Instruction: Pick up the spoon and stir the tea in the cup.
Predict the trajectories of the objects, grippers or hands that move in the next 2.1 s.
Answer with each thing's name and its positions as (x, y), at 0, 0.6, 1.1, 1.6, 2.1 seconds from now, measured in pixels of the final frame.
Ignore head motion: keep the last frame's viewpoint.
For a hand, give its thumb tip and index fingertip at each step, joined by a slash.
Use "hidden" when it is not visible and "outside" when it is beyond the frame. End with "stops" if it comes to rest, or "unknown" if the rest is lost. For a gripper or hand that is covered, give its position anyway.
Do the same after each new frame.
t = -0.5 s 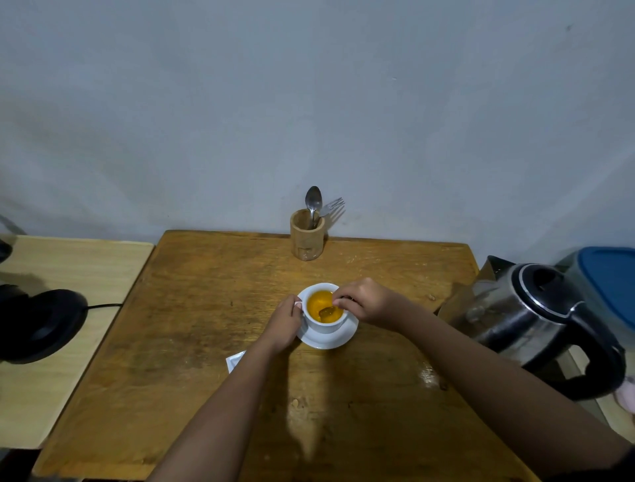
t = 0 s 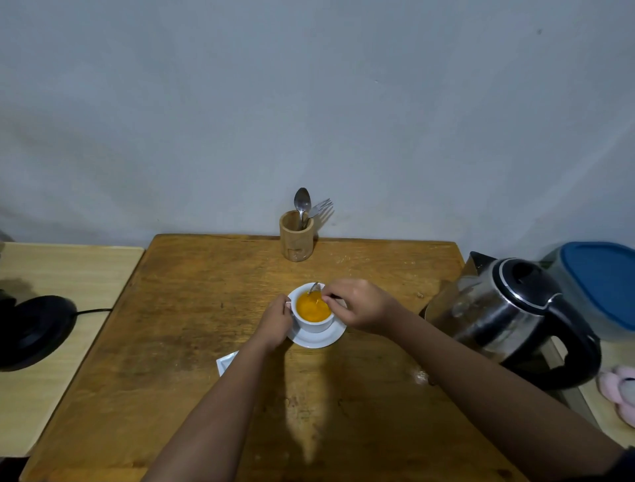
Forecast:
metal teaspoon: (319, 289) (360, 287) (386, 327) (368, 329) (364, 326)
right hand: (325, 295)/(323, 296) (388, 277)/(380, 277) (420, 344)/(411, 338) (371, 357)/(374, 351) (365, 353)/(367, 349)

